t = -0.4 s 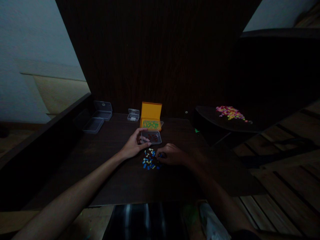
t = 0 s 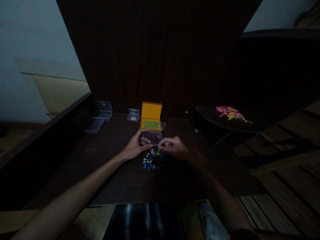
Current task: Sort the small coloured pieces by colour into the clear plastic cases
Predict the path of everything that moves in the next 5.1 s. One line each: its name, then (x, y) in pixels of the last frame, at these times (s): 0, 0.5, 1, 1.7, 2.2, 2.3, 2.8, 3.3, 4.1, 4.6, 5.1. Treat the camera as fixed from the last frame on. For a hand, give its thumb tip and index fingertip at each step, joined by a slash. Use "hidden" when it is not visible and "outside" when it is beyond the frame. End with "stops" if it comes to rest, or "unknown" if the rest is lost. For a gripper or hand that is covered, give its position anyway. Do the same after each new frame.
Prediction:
left hand: (153, 147)/(149, 132) (156, 150)/(153, 134) (154, 149)/(151, 134) (153, 147)/(149, 132) (153, 148)/(150, 132) (154, 148)/(150, 133) (156, 151)/(154, 135) (157, 152)/(154, 135) (153, 147)/(149, 132) stops
right hand: (159, 148)/(158, 148) (157, 144)/(155, 144) (161, 146)/(159, 146) (157, 159)/(155, 160) (161, 147)/(162, 146) (161, 146)/(161, 146) (158, 147)/(157, 147) (158, 149)/(157, 149) (157, 157)/(153, 156) (156, 159)/(152, 158) (156, 159)/(153, 159)

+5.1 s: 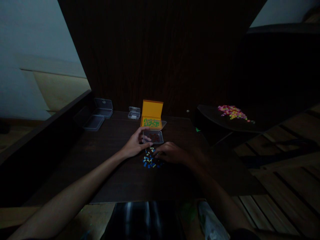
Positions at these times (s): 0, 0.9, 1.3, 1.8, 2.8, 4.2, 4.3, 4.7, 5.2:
left hand: (153, 145)/(149, 130) (155, 147)/(152, 131) (157, 149)/(155, 134) (157, 150)/(156, 134) (158, 150)/(156, 134) (158, 150)/(156, 134) (158, 150)/(156, 133) (158, 151)/(156, 134) (156, 148)/(153, 132)
right hand: (157, 158)/(154, 157) (158, 147)/(157, 145) (158, 142)/(155, 141) (155, 146)/(150, 144) (156, 144)/(154, 143) (158, 144)/(155, 145) (157, 145)/(155, 145) (157, 146)/(154, 144) (161, 141)/(158, 141)

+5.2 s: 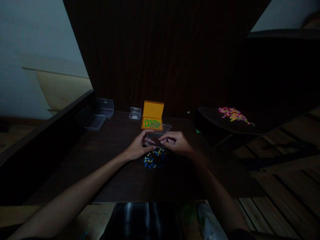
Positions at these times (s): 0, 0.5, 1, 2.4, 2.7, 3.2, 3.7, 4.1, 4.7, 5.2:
clear plastic case with brown pieces: (157, 137) (152, 134) (152, 134) (153, 134) (153, 135) (152, 135) (152, 134) stops
left hand: (157, 148)/(154, 133) (153, 143)/(149, 129) (153, 143)/(149, 128) (153, 144)/(150, 129) (154, 144)/(151, 129) (154, 145)/(151, 131) (153, 145)/(150, 129) (150, 140)/(145, 126) stops
right hand: (162, 142)/(159, 141) (155, 155)/(151, 152) (156, 154)/(154, 153) (155, 155)/(153, 154) (158, 149)/(158, 148) (149, 139)/(148, 139) (151, 138)/(147, 139) (155, 154)/(153, 152) (152, 154)/(152, 152) (154, 154)/(153, 152)

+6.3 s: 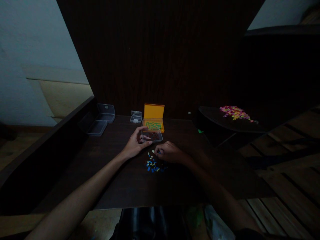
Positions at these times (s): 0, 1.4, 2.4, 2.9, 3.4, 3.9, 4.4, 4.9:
right hand: (157, 155)/(155, 155) (156, 143)/(156, 141) (150, 138)/(149, 135) (154, 154)/(152, 154) (154, 154)/(152, 154) (156, 155)/(154, 154) (154, 139)/(153, 139) (151, 136)/(150, 137)

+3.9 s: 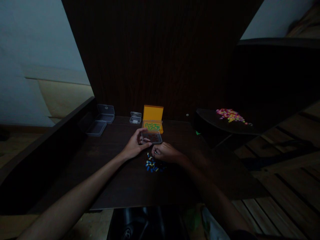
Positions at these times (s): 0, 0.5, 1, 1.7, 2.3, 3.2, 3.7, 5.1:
right hand: (154, 155)/(153, 155) (153, 140)/(152, 140) (150, 136)/(149, 138) (156, 153)/(154, 153) (159, 165)/(156, 166) (154, 142)/(153, 141) (151, 140)/(149, 140) (152, 161)/(150, 161)

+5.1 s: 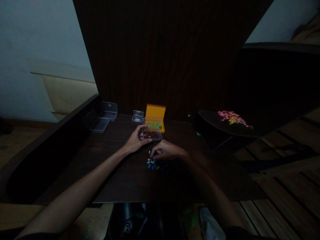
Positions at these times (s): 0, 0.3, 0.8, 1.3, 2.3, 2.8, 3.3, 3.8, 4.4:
right hand: (154, 159)/(151, 159) (156, 158)/(155, 159) (154, 159)/(153, 159) (155, 160)/(151, 160) (154, 159)/(152, 158) (156, 160)/(152, 159) (158, 156)/(157, 157) (156, 153)/(159, 157) (155, 160)/(149, 160)

